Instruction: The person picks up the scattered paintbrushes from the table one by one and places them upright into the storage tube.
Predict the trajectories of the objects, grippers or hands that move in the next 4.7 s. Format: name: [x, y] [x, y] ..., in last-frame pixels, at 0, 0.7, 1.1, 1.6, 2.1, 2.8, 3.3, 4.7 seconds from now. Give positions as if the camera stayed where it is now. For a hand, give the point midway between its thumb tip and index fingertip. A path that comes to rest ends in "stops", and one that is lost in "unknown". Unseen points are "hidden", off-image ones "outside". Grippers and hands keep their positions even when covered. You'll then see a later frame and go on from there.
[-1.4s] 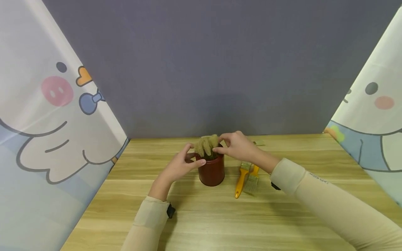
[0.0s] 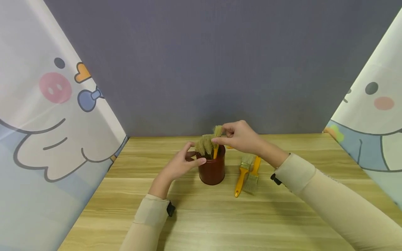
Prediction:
wide yellow-handled paintbrush: [254, 175] [254, 175] [254, 175] [253, 175] [255, 180] [255, 160] [222, 130] [213, 150]
right hand: [222, 143] [216, 150] [227, 147] [253, 182] [254, 188] [243, 165] [222, 124] [214, 147]

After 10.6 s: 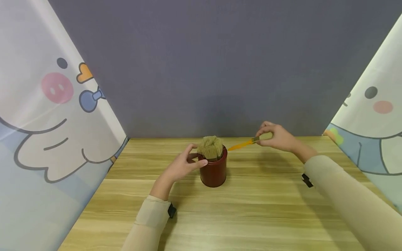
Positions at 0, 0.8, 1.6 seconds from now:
narrow yellow-handled paintbrush: [250, 142] [231, 118] hidden
right hand: [258, 142] [240, 118] unknown

